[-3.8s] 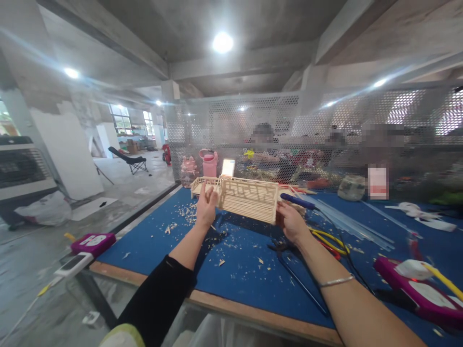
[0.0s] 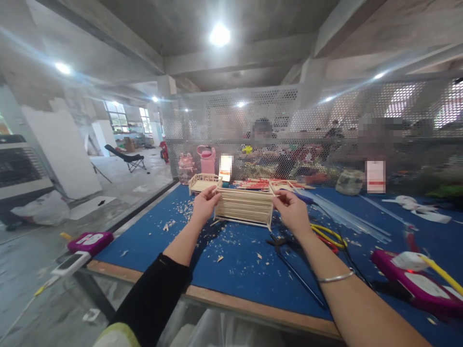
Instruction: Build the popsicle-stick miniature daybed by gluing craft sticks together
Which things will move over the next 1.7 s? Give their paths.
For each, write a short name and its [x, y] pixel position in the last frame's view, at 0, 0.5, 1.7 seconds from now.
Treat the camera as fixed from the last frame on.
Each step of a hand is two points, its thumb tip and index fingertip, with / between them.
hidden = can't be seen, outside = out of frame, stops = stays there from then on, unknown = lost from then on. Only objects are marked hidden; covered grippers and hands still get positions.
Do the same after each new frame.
left hand: [224, 193]/[218, 187] [221, 206]/[220, 204] [214, 195]/[219, 193]

